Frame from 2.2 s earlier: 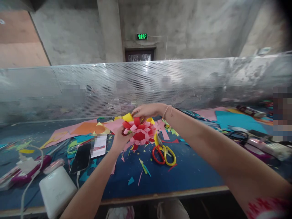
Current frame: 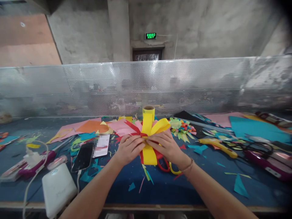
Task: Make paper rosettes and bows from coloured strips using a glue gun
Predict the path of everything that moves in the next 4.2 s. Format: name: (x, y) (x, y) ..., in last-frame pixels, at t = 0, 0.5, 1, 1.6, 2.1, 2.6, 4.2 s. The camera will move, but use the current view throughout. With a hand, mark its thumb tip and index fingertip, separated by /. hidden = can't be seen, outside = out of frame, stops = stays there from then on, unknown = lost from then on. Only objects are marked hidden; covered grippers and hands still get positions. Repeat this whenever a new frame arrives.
pink and red paper rosette: (145, 137) (146, 138) (148, 139) (141, 132) (144, 135) hidden (135, 143)
left hand: (141, 146)/(145, 145) (139, 145)/(144, 144) (139, 144)/(144, 143) (133, 130)/(128, 127) (138, 132)/(132, 128) unknown
right hand: (154, 145)/(146, 141) (152, 147)/(144, 142) (155, 146)/(145, 138) (164, 131)/(160, 123) (157, 134)/(158, 132) (174, 132)/(172, 130) (165, 141)/(163, 140)

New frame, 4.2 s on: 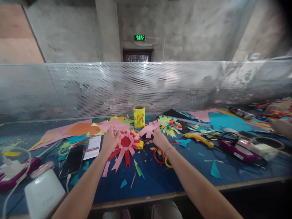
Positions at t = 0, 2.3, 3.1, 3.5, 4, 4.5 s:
yellow paper strip: hidden (147, 136) (133, 130) (133, 130) (135, 129) (138, 129)
yellow glue gun: (199, 138) (191, 123) (172, 138) (170, 138) (172, 135) (187, 135)
long pink paper strip: (147, 129) (120, 156) stops
left hand: (119, 131)/(117, 127) (149, 144)/(149, 139) (146, 135)/(142, 135) stops
right hand: (155, 138)/(153, 137) (192, 131)/(192, 129) (172, 142)/(174, 142) (173, 142)/(174, 143) (173, 140)/(174, 139) (186, 138)/(189, 136)

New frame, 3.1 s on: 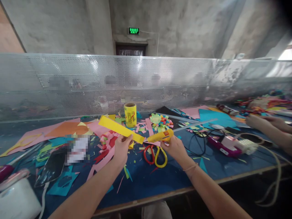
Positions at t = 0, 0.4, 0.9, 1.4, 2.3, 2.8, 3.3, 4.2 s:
yellow paper strip: (121, 130) (122, 130) (123, 129) (126, 129) (127, 129) (133, 130) (134, 131) (143, 141)
yellow glue gun: (162, 136) (160, 136) (162, 133) (177, 133) (180, 138) stops
left hand: (134, 134)/(131, 134) (135, 135)/(132, 134) (134, 135)/(132, 135) (133, 135)/(130, 134) (128, 129)/(127, 128) (133, 131)/(132, 127) (133, 131)/(134, 129) (144, 142)/(143, 140)
right hand: (162, 140)/(164, 140) (163, 140)/(164, 142) (163, 139)/(164, 137) (176, 136)/(179, 134) (133, 139)/(132, 141) (137, 133)/(139, 139) (137, 132)/(140, 139) (141, 132)/(144, 132)

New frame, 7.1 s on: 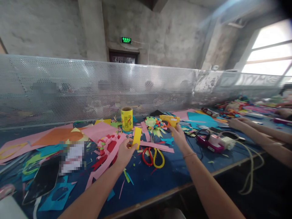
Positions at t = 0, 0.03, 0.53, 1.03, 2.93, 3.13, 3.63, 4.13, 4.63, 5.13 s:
pink and red paper rosette: (109, 147) (109, 147) (109, 147) (109, 147) (109, 147) (109, 147) (109, 147) (109, 147) (118, 143) (120, 140)
yellow paper strip: (137, 137) (137, 137) (140, 141) (138, 139) (143, 122) (145, 122) (144, 123) (139, 126) (133, 131) (136, 129)
yellow glue gun: (170, 121) (170, 120) (157, 129) (157, 129) (185, 138) stops
long pink paper strip: (109, 159) (109, 159) (109, 159) (109, 159) (117, 153) (120, 154) (147, 167) (140, 163) stops
left hand: (137, 144)/(136, 144) (137, 144)/(136, 144) (139, 147)/(139, 146) (138, 145)/(137, 145) (109, 171)/(107, 173) (114, 175)/(112, 170) (146, 188)/(137, 173) (115, 144)/(108, 142) (110, 145)/(106, 131) (110, 142)/(107, 125)

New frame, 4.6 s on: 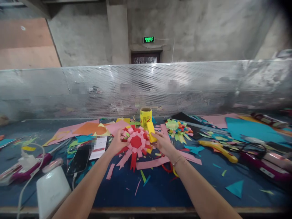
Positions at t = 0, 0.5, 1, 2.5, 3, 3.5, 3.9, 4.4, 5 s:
pink and red paper rosette: (136, 142) (137, 139) (142, 144) (138, 130) (143, 141) (142, 140) (143, 142) (149, 147) (147, 150)
yellow paper strip: (151, 132) (155, 130) (156, 134) (179, 121) (159, 132) (157, 132) (159, 135) (169, 149) (160, 131)
left hand: (129, 142)/(125, 128) (129, 140)/(127, 124) (138, 137)/(147, 123) (130, 136)/(130, 137) (132, 146)/(140, 146) (132, 146)/(140, 147) (133, 147)/(140, 149) (139, 147)/(140, 147) (143, 152)/(136, 149)
right hand: (150, 133)/(151, 134) (155, 132)/(153, 131) (155, 137)/(155, 136) (177, 124)/(172, 119) (167, 149)/(153, 145) (160, 157)/(148, 151) (165, 165)/(148, 151) (170, 136)/(155, 142) (163, 136)/(160, 136)

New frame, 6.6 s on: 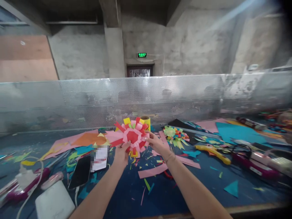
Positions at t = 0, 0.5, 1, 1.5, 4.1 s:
pink and red paper rosette: (133, 137) (152, 143) (146, 148) (143, 148) (139, 145)
yellow paper strip: (127, 122) (129, 129) (131, 136) (127, 139) (123, 135)
left hand: (131, 141)/(127, 142) (136, 151)/(132, 145) (123, 135)/(131, 138) (137, 147)/(133, 141) (132, 142)/(127, 137)
right hand: (144, 140)/(143, 134) (158, 138)/(155, 136) (153, 141)/(151, 140) (150, 141)/(147, 137) (154, 131)/(154, 127)

